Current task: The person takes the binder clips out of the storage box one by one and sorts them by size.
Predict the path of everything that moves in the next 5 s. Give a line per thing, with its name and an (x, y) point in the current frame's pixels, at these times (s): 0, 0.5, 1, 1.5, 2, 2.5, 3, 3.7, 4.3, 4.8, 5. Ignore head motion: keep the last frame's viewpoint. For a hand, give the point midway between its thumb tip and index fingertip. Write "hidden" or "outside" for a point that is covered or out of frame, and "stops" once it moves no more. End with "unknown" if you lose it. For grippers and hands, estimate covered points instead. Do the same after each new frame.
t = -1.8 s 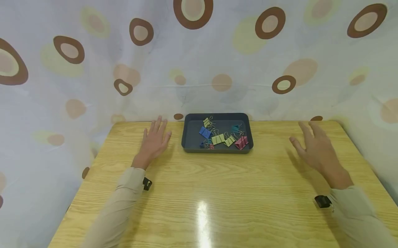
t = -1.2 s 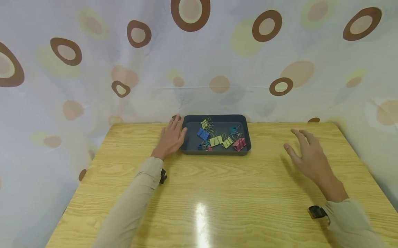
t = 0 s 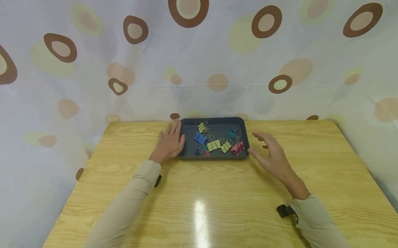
dark gray tray: (213, 138) (213, 143) (213, 148) (212, 154) stops
large pink binder clip: (238, 148) (238, 154) (238, 161) (238, 166) (237, 168) (239, 165) (242, 160) (250, 152) (266, 140) stops
teal binder clip: (231, 134) (231, 139) (232, 145) (232, 150) stops
large yellow binder clip: (213, 145) (213, 151) (212, 156) (212, 162) stops
medium yellow binder clip: (226, 147) (225, 152) (225, 158) (225, 164) stops
right hand: (253, 141) (245, 152) (242, 158) (239, 165) (240, 165) (242, 161) (244, 156) (253, 149) (269, 137) (268, 134) (268, 133)

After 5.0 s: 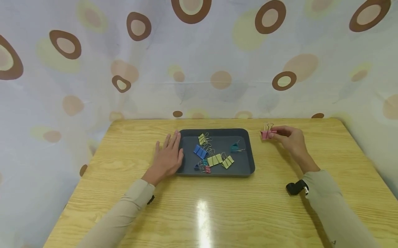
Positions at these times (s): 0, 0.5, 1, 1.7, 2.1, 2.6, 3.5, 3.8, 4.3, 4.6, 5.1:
teal binder clip: (234, 148) (234, 148) (234, 148) (234, 148) (234, 148) (234, 148) (232, 148) (230, 149) (236, 144) (243, 143) (249, 144)
right hand: (272, 131) (271, 133) (271, 133) (277, 129) (269, 131) (251, 140) (234, 148) (233, 148) (239, 144) (246, 143) (254, 142)

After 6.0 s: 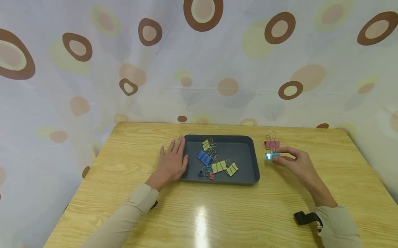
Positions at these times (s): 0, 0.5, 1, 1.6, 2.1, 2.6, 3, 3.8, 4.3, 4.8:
teal binder clip: (272, 156) (276, 162) stops
right hand: (275, 153) (279, 157) (279, 157) (283, 152) (280, 150) (264, 151) (250, 156) (226, 160) (222, 165) (221, 166)

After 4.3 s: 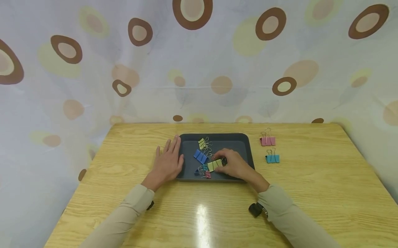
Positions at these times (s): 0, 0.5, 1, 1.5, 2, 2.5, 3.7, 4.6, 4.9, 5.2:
large yellow binder clip: (215, 165) (215, 166) (216, 160) (232, 150) (250, 156) (271, 155) (291, 139) (290, 142) stops
right hand: (218, 164) (217, 164) (218, 156) (235, 147) (252, 152) (273, 150) (295, 136) (292, 138) (292, 137) (300, 133)

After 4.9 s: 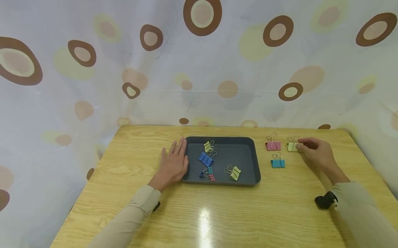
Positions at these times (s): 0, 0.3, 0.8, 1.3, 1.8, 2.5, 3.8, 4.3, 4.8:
medium yellow binder clip: (235, 174) (235, 174) (235, 174) (235, 174) (235, 174) (235, 174) (235, 172) (239, 165) (251, 160)
right hand: (298, 142) (306, 138) (294, 139) (276, 142) (260, 150) (241, 161) (235, 172) (239, 164) (250, 160)

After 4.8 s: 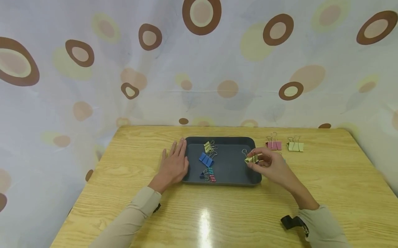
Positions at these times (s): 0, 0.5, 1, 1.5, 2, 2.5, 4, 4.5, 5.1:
medium yellow binder clip: (252, 160) (270, 159) (285, 158) (299, 160) (302, 164) (302, 166) hidden (303, 166) (303, 166)
right hand: (251, 160) (270, 156) (286, 155) (301, 157) (304, 160) (303, 161) (271, 158) (252, 158) (229, 158)

